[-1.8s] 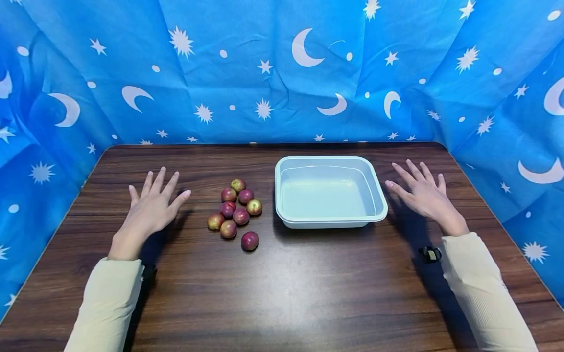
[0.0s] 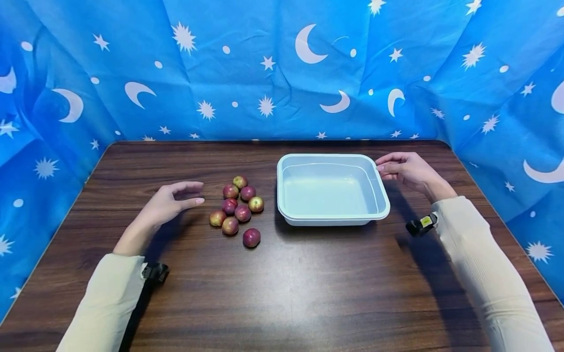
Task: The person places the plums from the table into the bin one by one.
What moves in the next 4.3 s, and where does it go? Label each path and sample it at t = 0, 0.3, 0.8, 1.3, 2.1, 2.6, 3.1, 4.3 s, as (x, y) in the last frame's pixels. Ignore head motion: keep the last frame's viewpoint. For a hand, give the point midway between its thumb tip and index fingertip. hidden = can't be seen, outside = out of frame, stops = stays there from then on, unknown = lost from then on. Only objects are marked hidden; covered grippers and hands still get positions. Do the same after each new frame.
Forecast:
red-yellow plum: (217, 219) (217, 219) (217, 219) (218, 218) (220, 219) (214, 218) (204, 211) (213, 163)
left hand: (197, 192) (205, 198) (210, 208) (211, 212) (212, 215) (206, 213) (195, 205) (205, 156)

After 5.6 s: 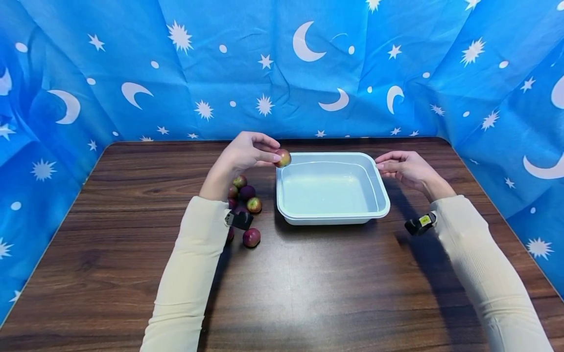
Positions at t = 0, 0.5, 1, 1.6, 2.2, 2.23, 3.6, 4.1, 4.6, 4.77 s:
red-yellow plum: (282, 157) (292, 164) (292, 197) stops
left hand: (275, 152) (284, 157) (274, 152) (251, 151) (229, 154) (228, 154) (207, 190) (212, 204) (215, 216) (216, 220)

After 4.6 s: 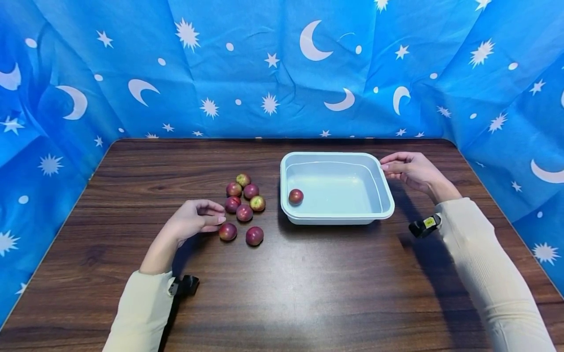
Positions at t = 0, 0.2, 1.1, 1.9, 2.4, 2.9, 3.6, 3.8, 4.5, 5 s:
purple-red plum with a yellow patch: (227, 232) (227, 232) (225, 229) (219, 204) (221, 185) (232, 171) (246, 165) (252, 160) (281, 155) (293, 161)
left hand: (219, 214) (220, 218) (219, 222) (211, 196) (214, 177) (224, 164) (240, 155) (247, 152) (277, 145) (290, 151)

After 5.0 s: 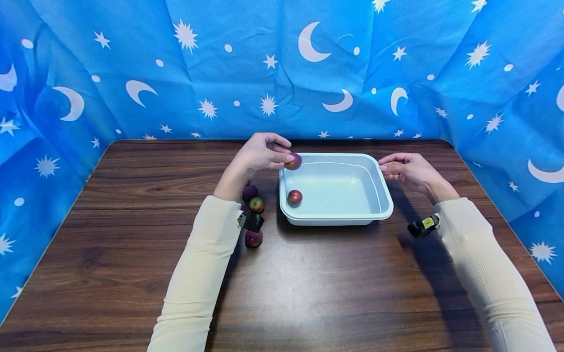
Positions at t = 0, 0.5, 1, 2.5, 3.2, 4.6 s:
purple-red plum with a yellow patch: (293, 161) (353, 211) stops
left hand: (289, 151) (286, 152) (279, 152) (245, 164) (232, 180) (244, 229)

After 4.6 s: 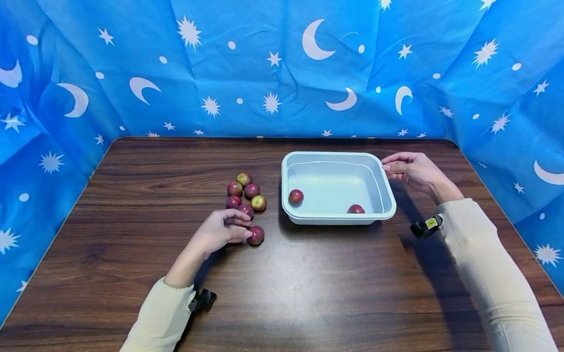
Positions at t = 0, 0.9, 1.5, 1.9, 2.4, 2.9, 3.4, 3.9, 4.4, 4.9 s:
dark red plum: (256, 235) (255, 236) (251, 220) (245, 202) (238, 187) (238, 171) (246, 159) (259, 149) (276, 151) (293, 156)
left hand: (246, 227) (250, 230) (246, 214) (238, 197) (231, 180) (230, 164) (239, 152) (252, 141) (270, 142) (288, 148)

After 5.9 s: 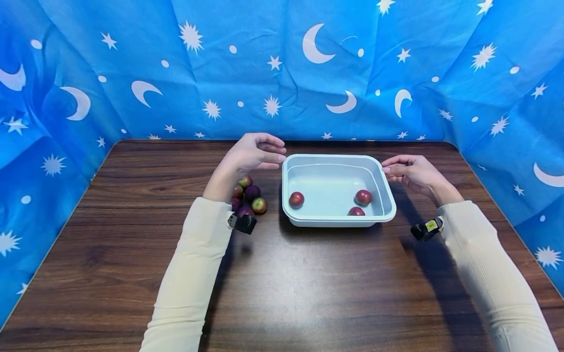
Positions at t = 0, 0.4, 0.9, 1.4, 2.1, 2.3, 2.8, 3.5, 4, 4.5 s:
left hand: (280, 151) (274, 151) (264, 152) (252, 158) (233, 172) (229, 178) (225, 190) (228, 198) stops

